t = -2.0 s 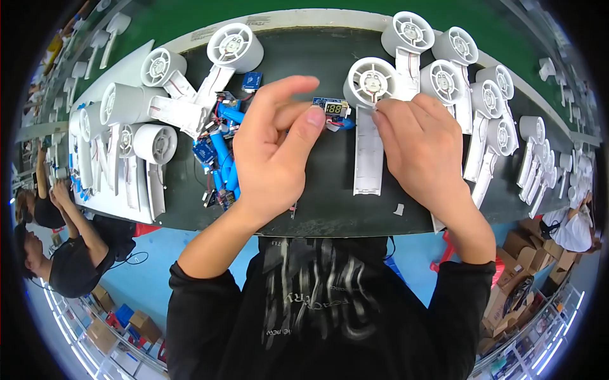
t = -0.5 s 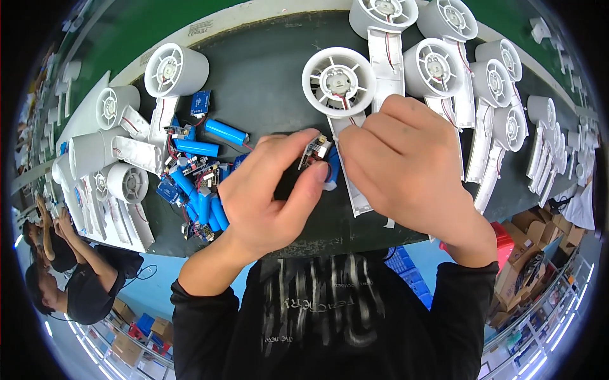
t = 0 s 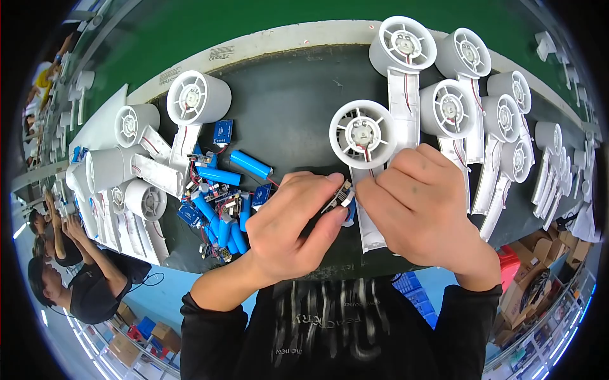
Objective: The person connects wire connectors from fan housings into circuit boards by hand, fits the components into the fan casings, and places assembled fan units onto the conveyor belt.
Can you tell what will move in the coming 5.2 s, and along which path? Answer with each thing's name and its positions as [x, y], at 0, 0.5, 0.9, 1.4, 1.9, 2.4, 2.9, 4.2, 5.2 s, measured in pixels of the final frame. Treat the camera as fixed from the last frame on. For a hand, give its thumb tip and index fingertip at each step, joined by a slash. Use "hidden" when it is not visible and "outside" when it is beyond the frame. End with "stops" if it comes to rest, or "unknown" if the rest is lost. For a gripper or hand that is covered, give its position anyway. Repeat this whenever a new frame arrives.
white fan housing: [364, 157] [365, 165] [366, 166] [367, 172] [365, 177] [363, 169] [363, 176] [366, 177] [349, 148]
circuit board with blue battery: [341, 197] [347, 203] [350, 207] [350, 215] [348, 219] [346, 210] [347, 215] [346, 206] [328, 199]
left hand: [337, 212]/[335, 176] [339, 216]/[340, 184] [342, 219]/[342, 186] [345, 224]/[342, 192] [343, 228]/[342, 196] [344, 222]/[342, 188] [341, 229]/[343, 194] [344, 218]/[351, 187] [323, 210]/[318, 180]
right hand: [379, 214]/[372, 189] [379, 212]/[375, 193] [382, 213]/[379, 198] [380, 216]/[380, 203] [379, 218]/[381, 208] [374, 206]/[376, 197] [379, 212]/[381, 206] [372, 214]/[374, 212] [364, 190]/[366, 186]

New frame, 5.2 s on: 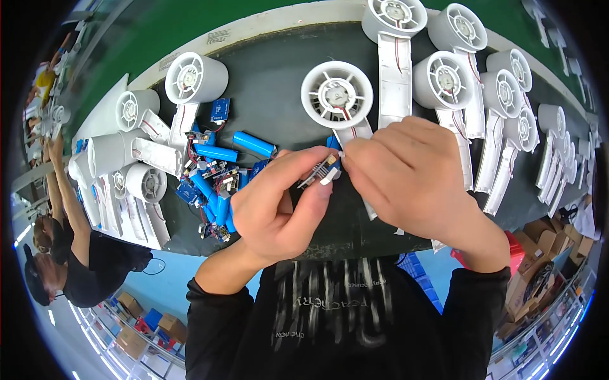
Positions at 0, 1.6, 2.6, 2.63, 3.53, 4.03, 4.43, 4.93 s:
white fan housing: [343, 119] [344, 121] [340, 132] [339, 132] [337, 145] [336, 143] [331, 143] [329, 145]
circuit board with blue battery: [324, 171] [328, 169] [327, 182] [327, 182] [331, 196] [334, 192] stops
left hand: [320, 184]/[313, 152] [326, 181]/[317, 154] [315, 188]/[319, 161] [315, 188]/[320, 161] [319, 200]/[324, 171] [322, 196]/[322, 169] stops
right hand: [361, 162]/[361, 156] [358, 169]/[365, 160] [354, 184]/[361, 167] [355, 184]/[361, 168] [364, 196]/[358, 176] [364, 195]/[361, 174] [362, 188]/[362, 171] [360, 187]/[354, 168]

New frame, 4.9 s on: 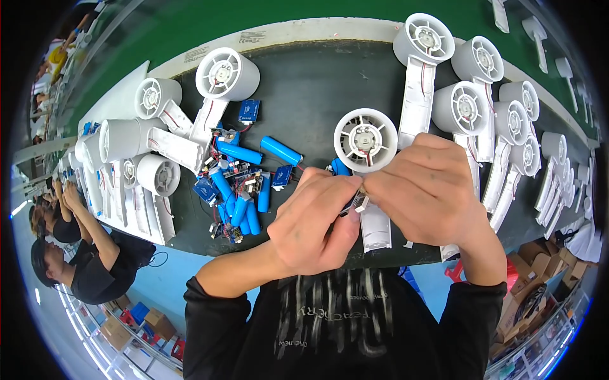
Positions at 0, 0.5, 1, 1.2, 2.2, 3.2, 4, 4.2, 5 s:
white fan housing: [367, 160] [370, 156] [360, 166] [335, 146] outside [128, 45] stops
circuit board with blue battery: [356, 201] [360, 195] [331, 150] [311, 110] hidden [118, 59] stops
white fan housing: hidden hidden outside outside hidden [343, 112] [323, 123] [320, 118] [324, 121]
circuit board with blue battery: [284, 152] [284, 152] [284, 152] [284, 152] [284, 152] [306, 153] [282, 140] [280, 142] [251, 130]
left hand: [348, 210]/[354, 181] [345, 196]/[358, 173] [326, 168]/[337, 145] [295, 125]/[309, 104] [220, 6]/outside [303, 179]/[298, 148] [280, 162]/[258, 143] [277, 163]/[262, 142] [238, 152]/[249, 111]
right hand: [381, 201]/[380, 183] [383, 198]/[387, 179] [369, 207]/[363, 186] [366, 157]/[360, 151] outside [375, 154]/[336, 125] [339, 158]/[326, 143] [327, 148]/[324, 139] [322, 135]/[326, 127]

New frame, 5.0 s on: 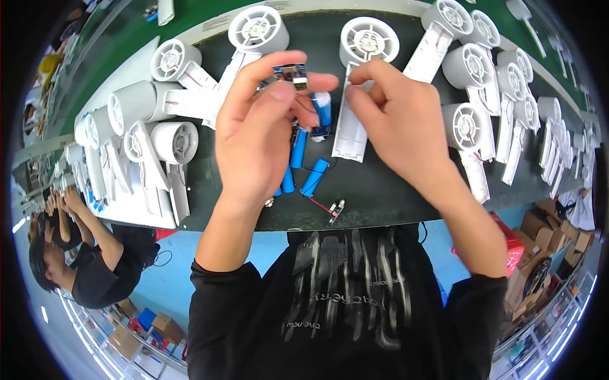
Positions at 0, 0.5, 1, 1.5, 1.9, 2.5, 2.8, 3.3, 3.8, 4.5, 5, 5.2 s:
white fan housing: [362, 71] [370, 64] [368, 59] [364, 66] [368, 69] [366, 79] [366, 84] [366, 83] [367, 90] [363, 96] [361, 92] [359, 93]
circuit board with blue battery: [291, 78] [292, 96] [291, 82] [328, 87] [324, 114] [333, 128] [333, 135] [335, 136] [330, 143] [334, 149] [325, 157] [322, 157]
left hand: [286, 91]/[296, 55] [285, 98]/[283, 67] [293, 93]/[296, 59] [328, 95]/[327, 70] [325, 107]/[331, 82] [332, 124]/[342, 89] [332, 128]/[342, 94] [331, 129]/[340, 92] [333, 134]/[342, 97] [332, 139]/[342, 108] [327, 143]/[337, 110] [326, 144]/[335, 111]
right hand: [355, 88]/[359, 81] [366, 68]/[373, 67] [363, 71]/[365, 62] [355, 91]/[352, 81] [358, 106]/[358, 100] [363, 120]/[368, 113] [361, 125]/[365, 116] [364, 119]/[367, 115] [362, 128]/[368, 123] [357, 139]/[363, 130] [352, 144]/[358, 130] [353, 145]/[357, 132]

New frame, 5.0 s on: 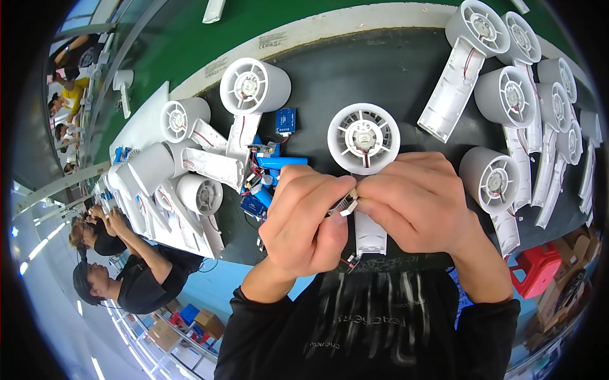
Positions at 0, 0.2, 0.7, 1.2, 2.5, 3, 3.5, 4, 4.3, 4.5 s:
white fan housing: [365, 162] [363, 162] [362, 167] [361, 168] [358, 170] [359, 168] [362, 166] outside outside outside
circuit board with blue battery: [345, 203] [342, 204] [344, 204] [348, 213] [344, 208] [352, 210] [338, 176] [175, 2] [160, 94] [160, 94]
left hand: [337, 208]/[343, 178] [336, 209]/[341, 178] [338, 207]/[344, 178] [340, 218]/[344, 186] [338, 212]/[341, 185] [341, 216]/[344, 186] [327, 186]/[334, 163] outside outside [221, 5]/[211, 3]
right hand: [364, 205]/[369, 193] [367, 204]/[369, 194] [368, 204]/[371, 196] [370, 210]/[373, 201] [363, 204]/[368, 194] [363, 207]/[368, 195] [371, 187]/[393, 183] outside outside outside

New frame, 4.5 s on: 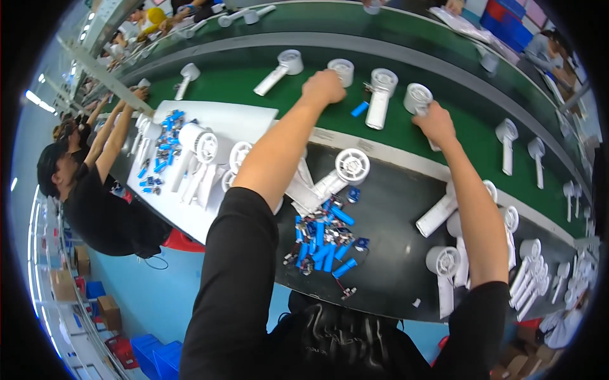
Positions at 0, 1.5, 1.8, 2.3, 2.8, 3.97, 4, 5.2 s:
white fan housing: [422, 107] [443, 209] stops
white fan housing: [337, 78] [405, 253] [406, 248] [402, 247] [395, 245] [401, 246] [401, 245] [395, 231]
circuit board with blue battery: [345, 278] [345, 278] [345, 278] [345, 278] [363, 265] [376, 273] [376, 270] [358, 230]
white fan housing: [341, 177] [348, 164] [314, 161] [308, 159] [308, 159] [308, 159] [308, 159] hidden
left hand: [337, 91]/[329, 81] [347, 171]/[352, 151] [314, 157]/[321, 140] [343, 298]/[348, 287] [356, 282]/[368, 278] [369, 282]/[375, 271] [371, 280]/[376, 266] [365, 238]/[372, 220]
right hand: [415, 119]/[429, 106] [408, 267]/[415, 255] [404, 271]/[413, 251] [411, 279]/[411, 261] [389, 258]/[396, 258] [395, 265]/[397, 259] [393, 264]/[396, 258] [384, 250]/[387, 251]

